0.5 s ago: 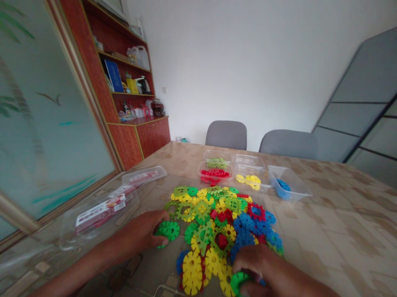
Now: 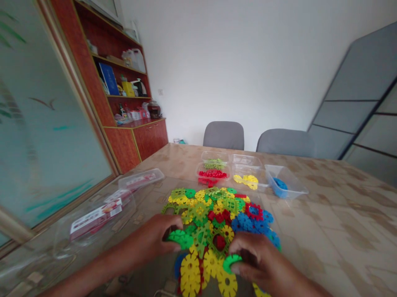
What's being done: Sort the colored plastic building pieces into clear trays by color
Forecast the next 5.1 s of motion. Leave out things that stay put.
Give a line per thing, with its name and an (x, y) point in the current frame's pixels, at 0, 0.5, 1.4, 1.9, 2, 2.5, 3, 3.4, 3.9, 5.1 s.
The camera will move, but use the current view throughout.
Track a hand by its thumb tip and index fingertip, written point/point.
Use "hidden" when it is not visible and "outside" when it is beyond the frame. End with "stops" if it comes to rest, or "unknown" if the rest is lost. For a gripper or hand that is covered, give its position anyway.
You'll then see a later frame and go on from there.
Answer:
bunch of green flower discs: (232, 263) (228, 242) (232, 239) (252, 166) (251, 158) (245, 162) stops
small stack of green flower discs: (181, 239) (222, 241) hidden hidden hidden hidden hidden hidden hidden hidden
bunch of blue flower discs: (244, 224) (244, 224) (244, 224) (244, 224) (244, 224) (244, 224) (244, 224) (244, 224) (244, 224) (249, 256)
left hand: (176, 249)/(179, 239) (220, 254)/(217, 244) (221, 252)/(221, 234) (208, 227)/(216, 224) (208, 226)/(215, 224) (208, 222)/(214, 222) (199, 198)/(201, 201) (205, 210)/(208, 214) (241, 277)/(248, 257) (215, 224)/(217, 224)
right hand: (235, 267)/(236, 268) (235, 246)/(241, 243) (231, 248)/(232, 242) (248, 166)/(251, 168) (246, 158)/(247, 159) (241, 178)/(239, 181) (249, 182)/(245, 182) (278, 252)/(265, 231) (273, 281)/(250, 249) (262, 273)/(248, 257)

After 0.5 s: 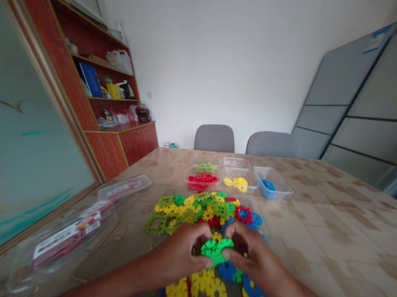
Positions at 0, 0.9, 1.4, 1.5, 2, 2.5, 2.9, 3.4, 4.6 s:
bunch of green flower discs: (218, 250) (221, 246) (241, 168) (240, 161) (235, 165) stops
bunch of blue flower discs: (228, 234) (228, 234) (228, 234) (228, 234) (228, 234) (228, 234) (228, 234) (228, 234) (238, 263)
left hand: (209, 265)/(206, 254) (210, 262)/(210, 242) (197, 236)/(206, 232) (197, 235)/(204, 232) (197, 230)/(203, 230) (187, 205)/(189, 208) (194, 218)/(197, 222) (232, 286)/(238, 265) (204, 232)/(206, 232)
right hand: (224, 254)/(230, 250) (220, 257)/(221, 250) (237, 169)/(240, 171) (236, 161)/(237, 162) (231, 181)/(229, 185) (238, 185)/(234, 185) (266, 256)/(254, 235) (263, 287)/(241, 255) (253, 279)/(238, 263)

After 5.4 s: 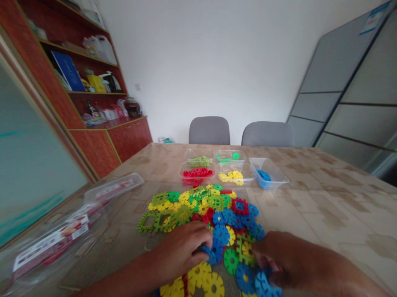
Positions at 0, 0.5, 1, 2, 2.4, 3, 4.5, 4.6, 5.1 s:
bunch of blue flower discs: (265, 282) (263, 280) (265, 279) (258, 276) (257, 275) (263, 267) (247, 203) (260, 180) (261, 178)
left hand: (205, 258)/(206, 254) (207, 260)/(220, 243) (206, 258)/(212, 253) (206, 257)/(210, 255) (205, 258)/(210, 257) (206, 258)/(210, 257) (207, 248)/(216, 242) (207, 246)/(214, 245) (192, 211)/(196, 212)
right hand: (283, 280)/(266, 272) (275, 294)/(256, 277) outside/(254, 277) (272, 286)/(254, 263) outside/(239, 265) (278, 291)/(253, 259) (247, 203)/(256, 210) (259, 184)/(267, 188) (266, 179)/(263, 179)

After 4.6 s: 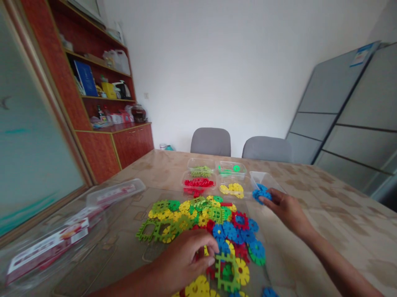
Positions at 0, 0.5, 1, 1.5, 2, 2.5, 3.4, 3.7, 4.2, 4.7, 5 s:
bunch of lime green lattice pieces: (182, 224) (182, 224) (182, 225) (189, 225) (162, 225) (171, 236) (158, 209) (156, 205) (162, 211) stops
bunch of lime green square frames: (227, 271) (227, 271) (227, 271) (227, 271) (227, 271) (227, 271) (229, 262) (224, 261) (193, 249) (193, 265) (202, 251)
left hand: (206, 260)/(214, 260) (193, 221)/(197, 223) (176, 242)/(189, 216) (185, 242)/(200, 216) (153, 238)/(172, 218) (162, 255)/(176, 231) (155, 220)/(163, 207) (153, 214)/(158, 207) (157, 222)/(165, 211) stops
right hand: (260, 198)/(267, 203) (267, 193)/(264, 194) (232, 246)/(222, 234) (228, 251)/(218, 247) (227, 248)/(223, 253) (229, 252)/(229, 259) (234, 252)/(229, 252) (230, 253)/(225, 252) (200, 245)/(197, 250) (193, 290)/(192, 262) (214, 260)/(192, 241)

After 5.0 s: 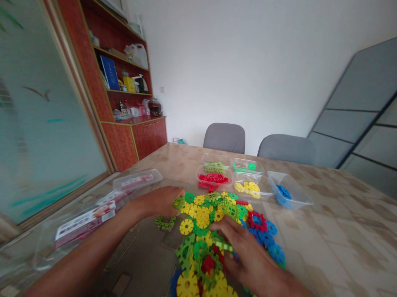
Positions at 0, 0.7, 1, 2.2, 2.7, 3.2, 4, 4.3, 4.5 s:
bunch of lime green square frames: (220, 246) (216, 267) (216, 275) (230, 231) (225, 223) (223, 223) (223, 224) (222, 230) (222, 231)
right hand: (231, 257)/(210, 234) outside/(200, 258) outside/(201, 262) (233, 235)/(228, 233) (224, 225)/(224, 210) (223, 241)/(221, 210) (230, 216)/(225, 212) (226, 237)/(221, 216) (229, 240)/(221, 219)

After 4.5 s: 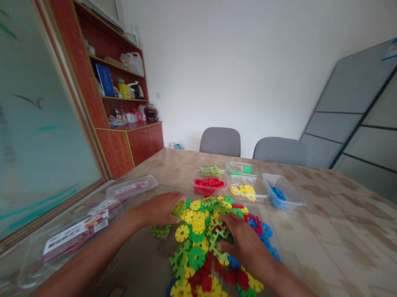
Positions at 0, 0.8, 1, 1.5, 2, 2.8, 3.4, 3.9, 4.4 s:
bunch of lime green lattice pieces: (178, 209) (209, 163) (214, 157) (216, 168) stops
bunch of lime green square frames: (218, 236) (220, 257) (221, 259) (219, 256) (231, 163) (214, 170) stops
left hand: (177, 220)/(185, 206) (207, 169)/(208, 161) (213, 158)/(213, 154) (198, 181)/(200, 182) (216, 188)/(217, 187) (214, 161)/(215, 158) (211, 165)/(210, 162) (209, 169)/(210, 166) (184, 198)/(188, 189)
right hand: (225, 245)/(217, 224) (220, 249)/(218, 241) (220, 251)/(218, 242) (219, 250)/(218, 244) (231, 160)/(233, 161) (238, 179)/(238, 179) (236, 194)/(236, 196) (234, 197)/(233, 199) (252, 224)/(246, 217)

